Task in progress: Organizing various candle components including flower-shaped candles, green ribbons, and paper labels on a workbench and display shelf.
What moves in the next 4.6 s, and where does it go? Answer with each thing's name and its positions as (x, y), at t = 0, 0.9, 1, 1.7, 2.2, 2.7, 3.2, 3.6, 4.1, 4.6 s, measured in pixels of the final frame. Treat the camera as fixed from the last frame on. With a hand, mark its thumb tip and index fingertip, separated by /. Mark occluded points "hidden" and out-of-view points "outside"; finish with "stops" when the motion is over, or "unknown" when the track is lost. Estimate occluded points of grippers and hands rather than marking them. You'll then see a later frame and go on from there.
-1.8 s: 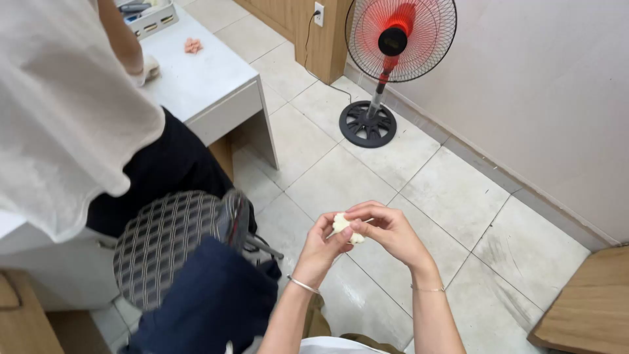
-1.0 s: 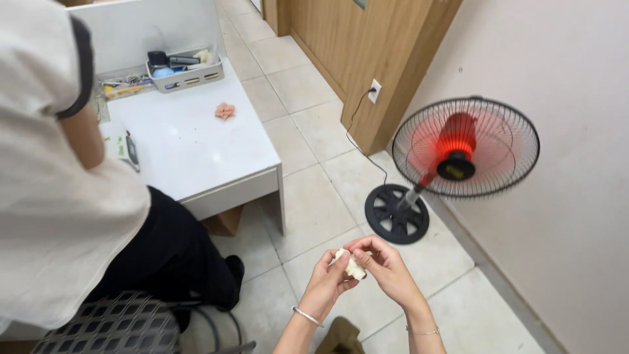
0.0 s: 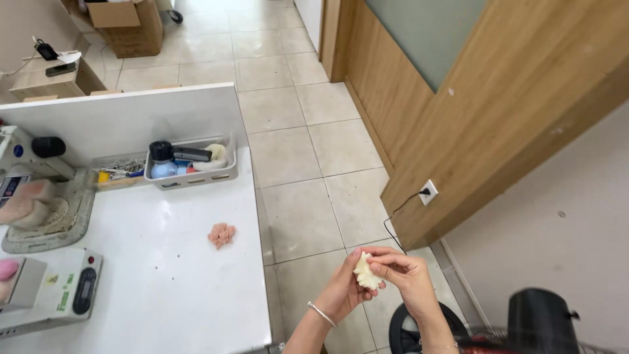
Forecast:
cream daisy-shaped candle: (367, 272) (360, 92) (356, 78) (319, 4) outside outside outside outside outside outside
left hand: (355, 247)/(378, 263) (346, 86)/(363, 92) (345, 73)/(354, 77) outside outside outside outside outside outside outside
right hand: (375, 264)/(369, 261) (367, 80)/(359, 79) (365, 68)/(356, 70) outside/(321, 8) outside outside outside outside outside outside

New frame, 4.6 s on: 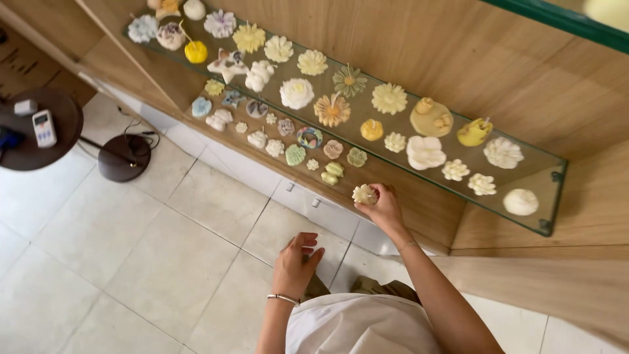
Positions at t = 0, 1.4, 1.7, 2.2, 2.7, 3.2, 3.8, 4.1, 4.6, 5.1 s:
cream daisy-shaped candle: (364, 195) (360, 182) (360, 182) hidden hidden hidden hidden hidden hidden hidden
left hand: (321, 251)/(314, 238) (368, 260)/(373, 250) (416, 331)/(423, 322) outside outside outside outside outside outside outside
right hand: (356, 205)/(371, 187) (408, 271)/(408, 266) outside outside outside outside outside outside outside outside

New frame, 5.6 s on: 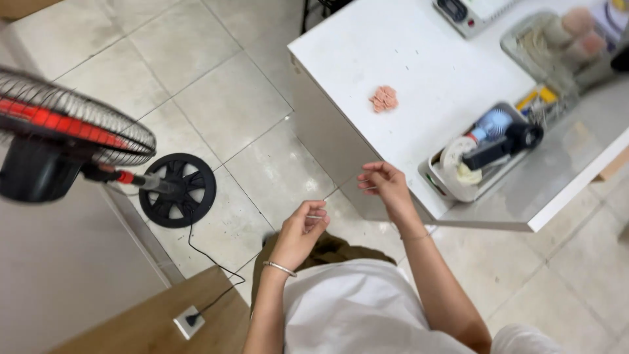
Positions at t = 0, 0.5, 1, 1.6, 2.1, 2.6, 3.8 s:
pink rose cluster candle: (383, 98) (383, 98) (383, 98) (383, 98) (383, 98) (381, 99) (402, 83)
left hand: (327, 219)/(324, 207) (293, 141)/(294, 133) (274, 112)/(276, 108) (353, 95)/(366, 71) (365, 116)/(381, 80) (370, 110)/(378, 88) (386, 89)/(400, 70)
right hand: (371, 173)/(365, 168) (378, 139)/(395, 125) (362, 118)/(387, 100) (383, 109)/(402, 104) (391, 115)/(403, 99) (381, 113)/(394, 100) (415, 102)/(416, 89)

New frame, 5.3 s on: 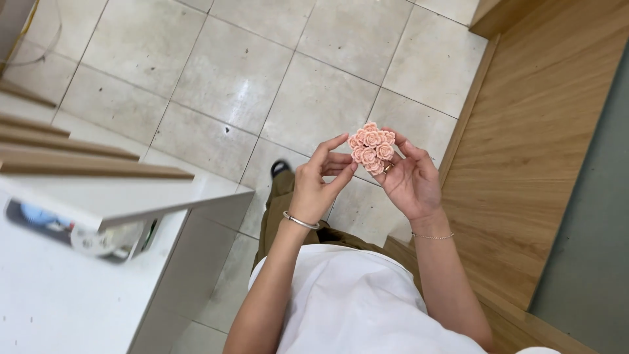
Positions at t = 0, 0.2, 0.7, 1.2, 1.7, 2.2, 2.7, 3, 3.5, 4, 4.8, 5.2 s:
pink rose cluster candle: (371, 148) (388, 94) outside outside outside outside outside outside outside outside outside outside
left hand: (354, 166)/(346, 135) (368, 113)/(364, 82) outside outside outside outside outside outside outside outside outside outside
right hand: (410, 143)/(386, 128) (428, 92)/(403, 81) outside outside outside outside outside outside outside outside outside outside

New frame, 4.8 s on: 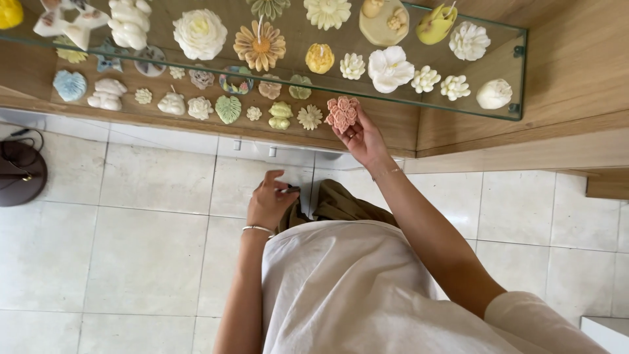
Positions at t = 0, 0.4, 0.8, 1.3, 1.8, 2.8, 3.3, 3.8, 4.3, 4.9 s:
pink rose cluster candle: (342, 113) (340, 105) (337, 101) (338, 100) (336, 104) (339, 100) (339, 100) (339, 100) hidden hidden
left hand: (296, 195)/(281, 173) (287, 217)/(274, 203) (289, 223)/(273, 212) (294, 210)/(281, 199) (296, 205)/(282, 196) (325, 205)/(314, 191) (413, 252)/(403, 230) (535, 339)/(540, 304) (623, 335)/outside outside
right hand: (361, 106)/(348, 106) (355, 93)/(347, 96) (349, 90)/(344, 94) (351, 85)/(343, 94) (359, 102)/(345, 111) (366, 148)/(355, 143) (474, 239)/(460, 224) (571, 353)/(561, 333) outside outside

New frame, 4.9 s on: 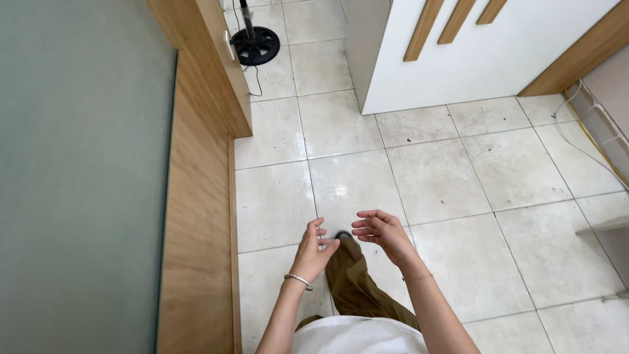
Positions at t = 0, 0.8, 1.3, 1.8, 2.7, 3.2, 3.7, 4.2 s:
left hand: (338, 241)/(321, 219) (313, 51)/(302, 43) outside outside outside outside outside outside
right hand: (370, 219)/(358, 217) (344, 34)/(337, 37) outside outside outside outside outside outside

